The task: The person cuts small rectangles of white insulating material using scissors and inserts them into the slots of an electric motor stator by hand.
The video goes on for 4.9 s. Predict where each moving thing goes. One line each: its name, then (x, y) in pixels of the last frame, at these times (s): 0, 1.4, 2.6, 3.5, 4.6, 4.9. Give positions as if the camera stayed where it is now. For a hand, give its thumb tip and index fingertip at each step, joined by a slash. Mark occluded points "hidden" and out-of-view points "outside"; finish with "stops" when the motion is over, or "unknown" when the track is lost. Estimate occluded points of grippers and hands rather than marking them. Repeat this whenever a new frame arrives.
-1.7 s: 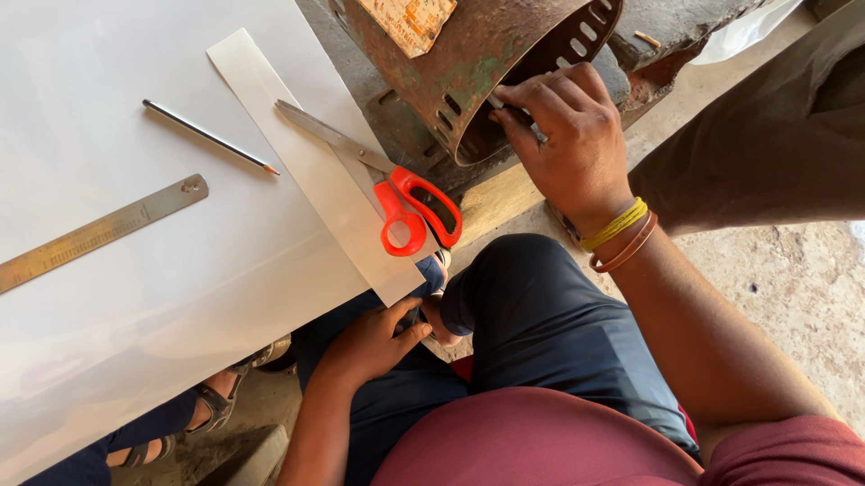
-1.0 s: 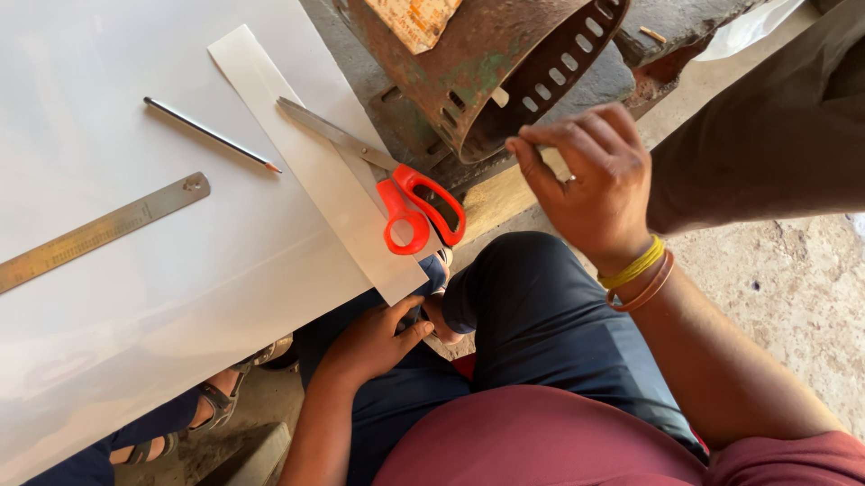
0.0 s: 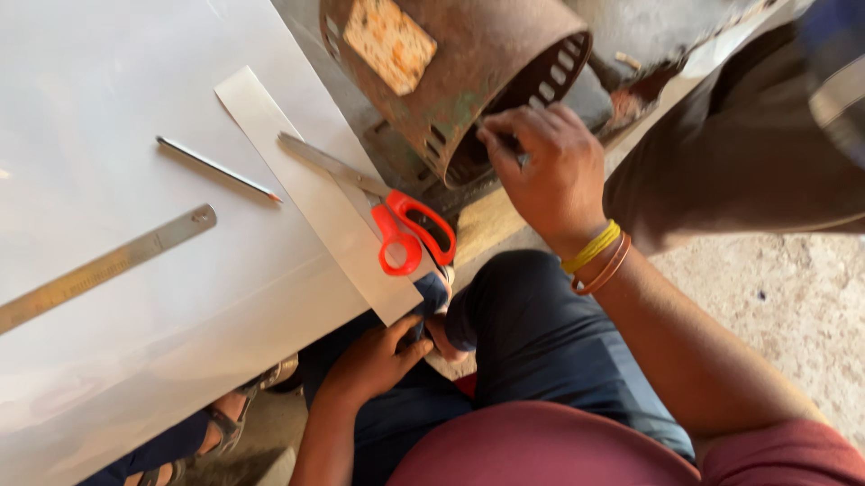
small white insulation rectangle: (506, 143) (507, 148) (518, 269) (442, 351) (355, 305) (333, 295)
left hand: (429, 344)/(415, 319) (428, 347)/(420, 322) (452, 375)/(467, 335) (416, 348)/(435, 347) (373, 340)/(358, 315) (355, 330)/(343, 305)
right hand: (485, 134)/(495, 126) (489, 148)/(499, 133) (564, 299)/(572, 305) (500, 353)/(496, 358) (394, 271)/(391, 248) (368, 267)/(381, 225)

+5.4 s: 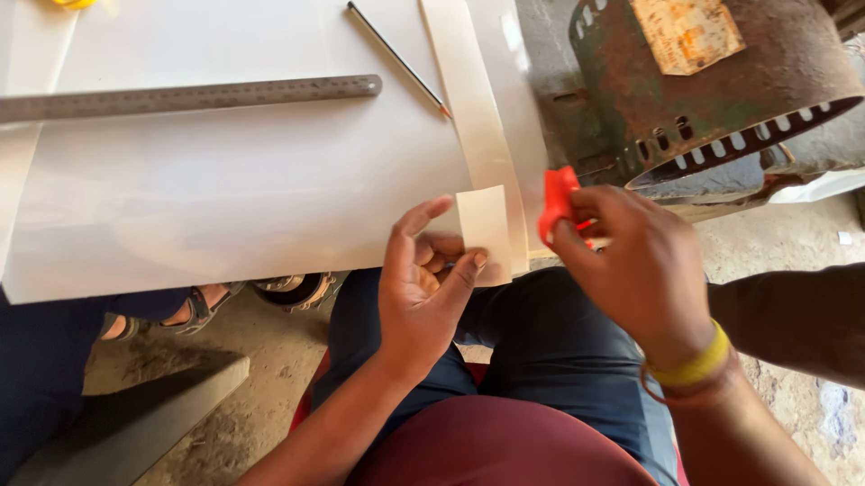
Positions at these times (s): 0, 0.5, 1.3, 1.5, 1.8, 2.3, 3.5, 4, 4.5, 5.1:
red-handled scissors: (557, 170) (558, 282) (510, 303) (511, 301) stops
small white insulation rectangle: (484, 236) (477, 213) (472, 198) (479, 198) (479, 203) (469, 206) (468, 213) (470, 214) (475, 239) (479, 245)
left hand: (478, 259)/(448, 201) (482, 256)/(478, 225) (478, 256)/(465, 213) (478, 255)/(431, 191) (482, 258)/(474, 229) (470, 254)/(477, 237) (467, 257)/(474, 237) (469, 259)/(478, 243) (473, 263)/(476, 251) (477, 268)/(481, 256)
right hand: (559, 222)/(572, 201) (532, 353)/(512, 320) (520, 376)/(496, 327) (519, 374)/(499, 327) (519, 371)/(500, 323) (521, 367)/(502, 321) (514, 361)/(508, 319) (511, 355)/(506, 325) stops

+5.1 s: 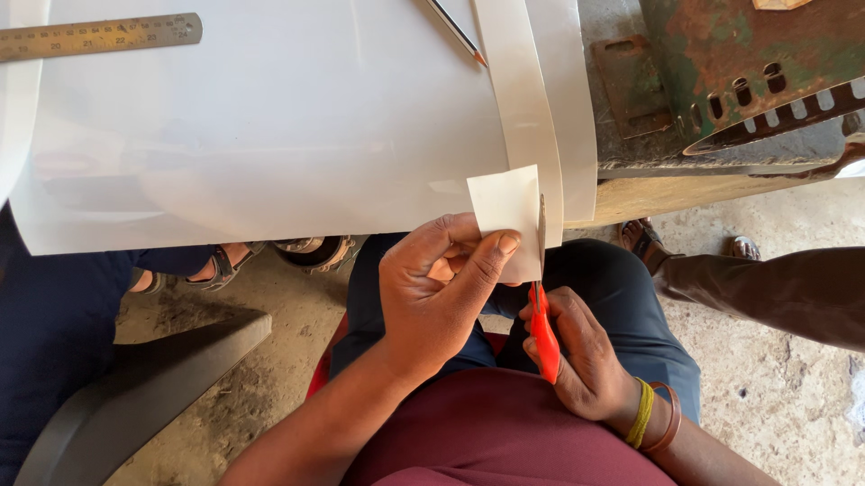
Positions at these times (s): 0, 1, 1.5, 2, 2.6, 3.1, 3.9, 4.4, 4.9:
red-handled scissors: (539, 279) (547, 287) (554, 291) (551, 300) (558, 297) (559, 294) (613, 153) (580, 157) (580, 157)
small white insulation rectangle: (508, 221) (527, 243) (540, 254) (544, 258) (551, 263) (551, 269) (515, 218) (573, 306) (782, 189)
left hand: (504, 247)/(509, 234) (521, 261)/(525, 244) (533, 272)/(539, 263) (538, 276)/(545, 267) (542, 284)/(549, 275) (544, 288)/(548, 280) (507, 228)/(516, 224) (551, 293)/(566, 307) (559, 322)/(552, 305)
right hand: (532, 344)/(527, 310) (535, 339)/(529, 296) (541, 337)/(530, 299) (542, 337)/(537, 291) (543, 334)/(543, 289) (544, 329)/(544, 289) (647, 232)/(672, 175) (607, 317)/(612, 295) (746, 178)/(782, 159)

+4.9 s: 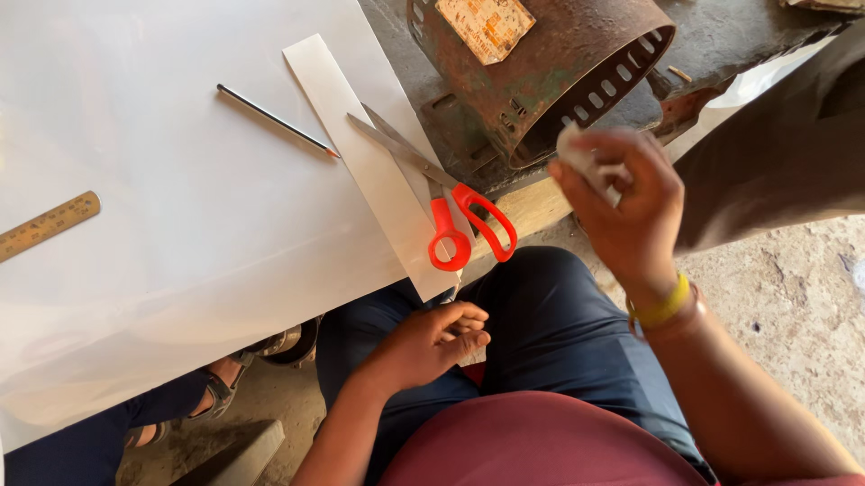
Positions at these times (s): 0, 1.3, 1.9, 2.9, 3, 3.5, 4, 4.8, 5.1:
small white insulation rectangle: (587, 165) (566, 135) (566, 134) (568, 130) (563, 125) (564, 125) (569, 138) (576, 132) (569, 141)
left hand: (486, 338)/(484, 321) (464, 336)/(454, 320) stops
right hand: (556, 166)/(576, 141) (546, 133)/(556, 112) (554, 138)/(564, 131) (557, 128)/(560, 127) (554, 126)/(559, 128) (562, 124)/(562, 110) (557, 123)/(556, 116) (568, 137)/(573, 136) (554, 121)/(563, 126)

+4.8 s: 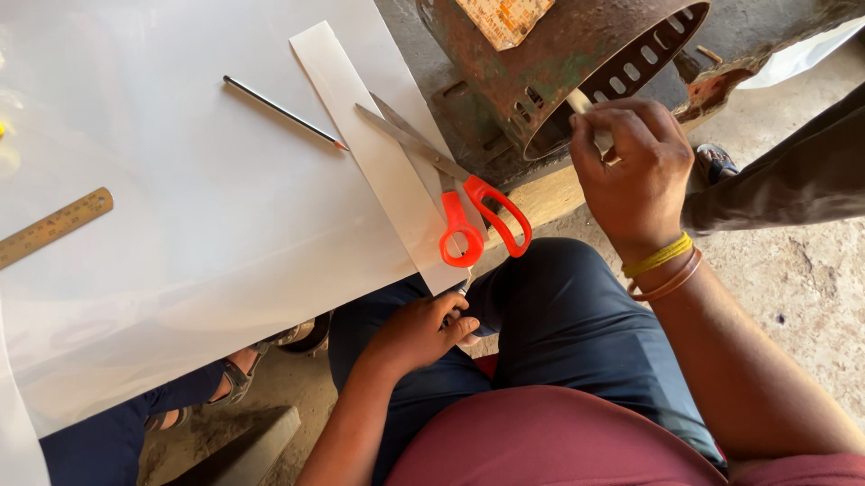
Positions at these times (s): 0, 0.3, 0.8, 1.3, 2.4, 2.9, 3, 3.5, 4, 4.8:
small white insulation rectangle: (589, 117) (582, 126) (580, 118) (572, 97) (570, 91) (570, 91) (570, 91) (570, 91) (570, 91) (584, 113)
right hand: (581, 122)/(587, 122) (567, 106)/(576, 111) (565, 102)/(573, 105) (570, 105)/(576, 108) (610, 72)/(604, 63) (595, 90)/(598, 89) (580, 89)/(580, 80) (536, 70)/(542, 39) (605, 119)/(615, 102) (574, 109)/(596, 97)

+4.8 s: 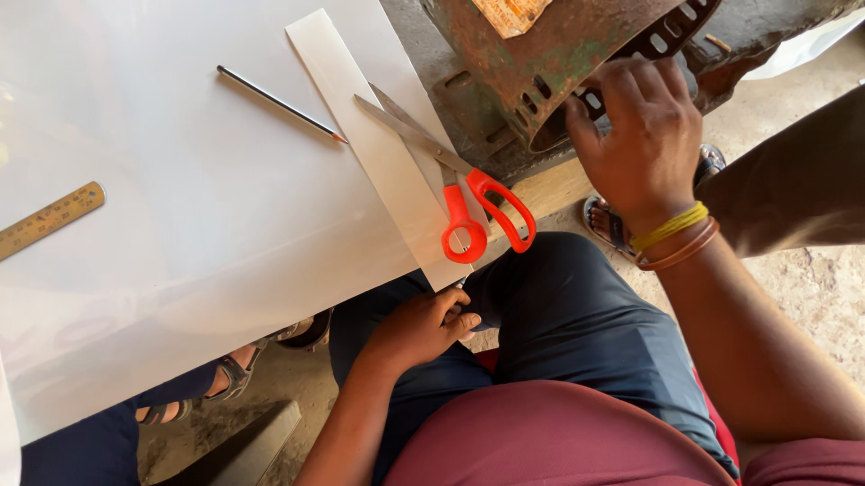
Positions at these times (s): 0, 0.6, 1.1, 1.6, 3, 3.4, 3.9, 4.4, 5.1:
small white insulation rectangle: (589, 104) (600, 121) (650, 162) (564, 234) (479, 347) (490, 354) (490, 350) (489, 350) (485, 338)
left hand: (476, 321)/(464, 306) (480, 321)/(471, 303) (483, 323)/(478, 300) (480, 320)/(481, 299) (475, 304)/(484, 301) (483, 315)/(484, 303) (481, 317)/(481, 303) (485, 315)/(480, 304) (484, 317)/(483, 297)
right hand: (577, 101)/(600, 88) (611, 149)/(621, 139) (710, 169)/(704, 168) (613, 225)/(602, 223) (498, 315)/(501, 304) (501, 315)/(502, 302) (513, 321)/(504, 303) (509, 316)/(505, 300) (507, 311)/(510, 298)

